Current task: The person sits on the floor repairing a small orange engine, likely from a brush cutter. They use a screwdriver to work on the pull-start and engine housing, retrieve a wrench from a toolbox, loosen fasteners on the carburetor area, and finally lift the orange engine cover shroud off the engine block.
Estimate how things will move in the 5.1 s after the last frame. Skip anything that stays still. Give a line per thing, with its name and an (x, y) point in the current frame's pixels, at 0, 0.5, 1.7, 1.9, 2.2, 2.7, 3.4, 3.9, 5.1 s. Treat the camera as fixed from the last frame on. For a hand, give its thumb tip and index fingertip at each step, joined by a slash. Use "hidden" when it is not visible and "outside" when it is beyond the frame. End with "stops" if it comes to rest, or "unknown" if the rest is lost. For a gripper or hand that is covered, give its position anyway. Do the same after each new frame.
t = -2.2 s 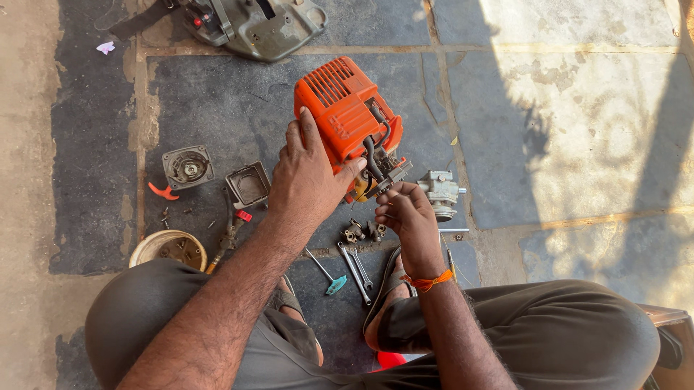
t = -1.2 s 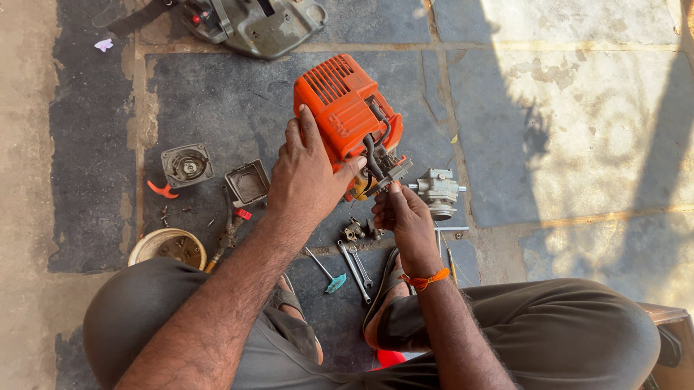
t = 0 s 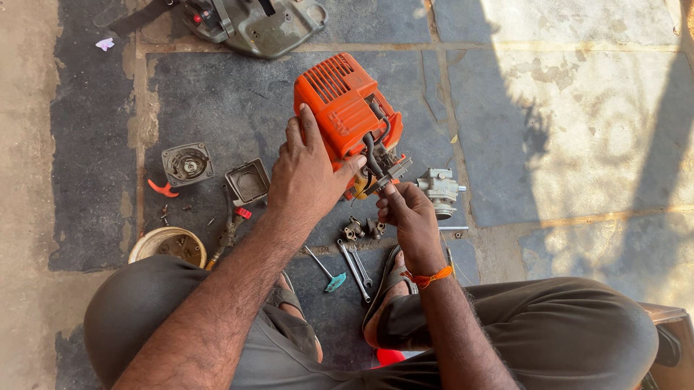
left hand: (360, 162)/(300, 106) (360, 161)/(300, 106) (365, 175)/(371, 200) (369, 171)/(374, 193) (372, 173)/(375, 192) (369, 172)/(369, 191) (374, 167)/(368, 184) stops
right hand: (391, 186)/(383, 195) (380, 192)/(391, 190) (403, 187)/(404, 185) (408, 178)/(403, 181) (407, 175)/(401, 178) (403, 175)/(399, 176) (413, 179)/(405, 178) (403, 179)/(404, 177) (408, 178)/(404, 176)

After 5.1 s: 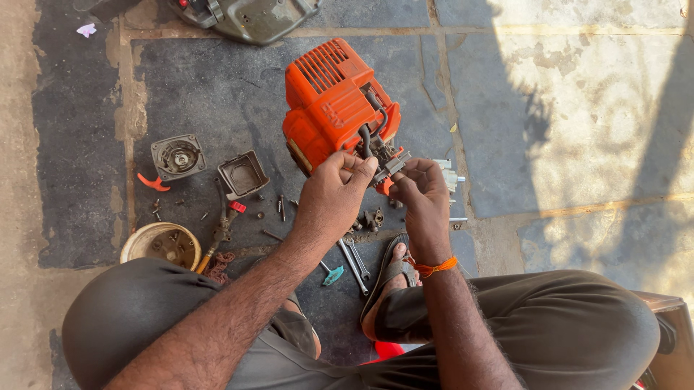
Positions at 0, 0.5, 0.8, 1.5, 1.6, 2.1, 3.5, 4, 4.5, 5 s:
right hand: (406, 171)/(402, 169) (404, 168)/(396, 171) (412, 166)/(395, 176) (409, 167)/(391, 179) (404, 168)/(391, 177) (407, 166)/(392, 177) (401, 169)/(394, 175) (412, 166)/(390, 180) (407, 169)/(397, 175) (401, 171)/(398, 172)

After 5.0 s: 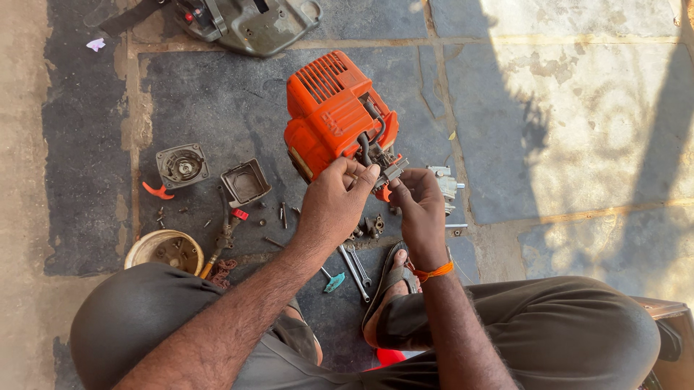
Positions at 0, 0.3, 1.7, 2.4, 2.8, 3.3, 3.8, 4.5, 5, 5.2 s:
grey air filter base with black hose: (390, 172) (390, 172) (390, 172) (390, 172) (390, 172) (390, 172) (390, 172) (389, 172) (396, 182) (397, 184)
left hand: (375, 170)/(366, 181) (374, 170)/(364, 179) (377, 189)/(359, 188) (374, 194)/(356, 197) (375, 196)/(357, 199) (371, 194)/(354, 192) (372, 194)/(355, 194) (373, 194)/(355, 195) (381, 203)/(364, 202) (383, 205)/(366, 204)
right hand: (400, 177)/(397, 178) (408, 173)/(392, 185) (397, 176)/(394, 177) (399, 176)/(396, 176) (410, 171)/(392, 184) (399, 176)/(396, 177) (400, 179)/(398, 174) (387, 185)/(397, 151) (398, 185)/(400, 160) (401, 186)/(401, 163)

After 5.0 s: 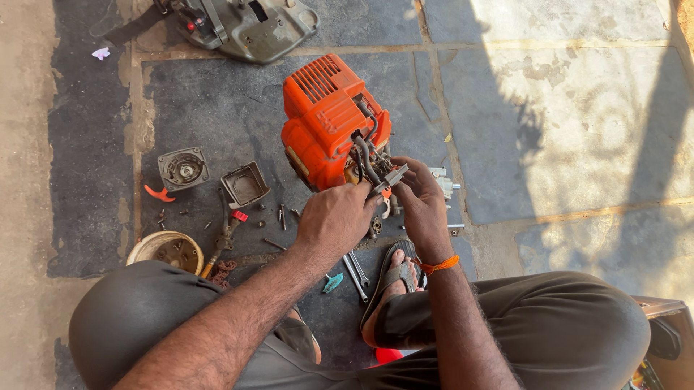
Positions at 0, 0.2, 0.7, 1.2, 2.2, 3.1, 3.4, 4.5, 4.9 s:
grey air filter base with black hose: (390, 180) (392, 182) (406, 208) (355, 262) (331, 268) stops
small forked metal plate: hidden hidden hidden hidden hidden (320, 240) (293, 229) stops
left hand: (377, 202)/(360, 201) (379, 204)/(362, 204) (398, 233)/(377, 231) (378, 219)/(348, 210) (463, 347)/(442, 325) (437, 335)/(421, 317) (422, 319)/(408, 303) (373, 280)/(360, 243) (426, 263)/(401, 226)
right hand: (394, 184)/(395, 160) (396, 185)/(396, 162) (415, 211)/(408, 194) (357, 260)/(355, 248) (395, 225)/(406, 227) (306, 222)/(309, 225) (317, 211)/(322, 201) (312, 214)/(293, 236) (289, 231)/(289, 233)

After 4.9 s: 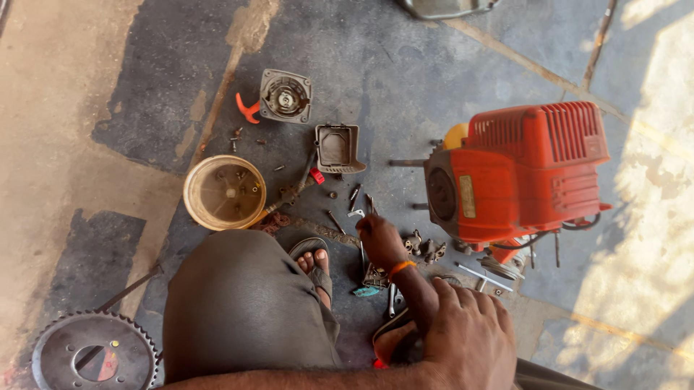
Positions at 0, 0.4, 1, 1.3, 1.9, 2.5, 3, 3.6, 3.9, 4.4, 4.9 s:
small orange engine: (514, 179) (514, 179) (514, 179) (514, 179) (514, 179) (514, 179) (518, 167) (485, 163) (475, 157) (496, 167) (516, 174)
left hand: (502, 347)/(487, 290) (517, 320)/(492, 262) (491, 347)/(465, 277) (483, 302)/(454, 242) (470, 229)/(444, 160) (495, 218)/(471, 110) (482, 210)/(469, 114) (431, 172)/(460, 89) (411, 160)/(442, 86) (457, 161)/(471, 98) (508, 202)/(486, 113)
right hand: (353, 216)/(350, 217) (338, 148)/(338, 138) (453, 264)/(455, 260) (526, 245)/(518, 236) (511, 229)/(495, 223) (529, 228)/(532, 208) (565, 194)/(527, 171) (493, 220)/(465, 211) (505, 193)/(488, 179) (523, 197)/(497, 174) (549, 203)/(500, 179)

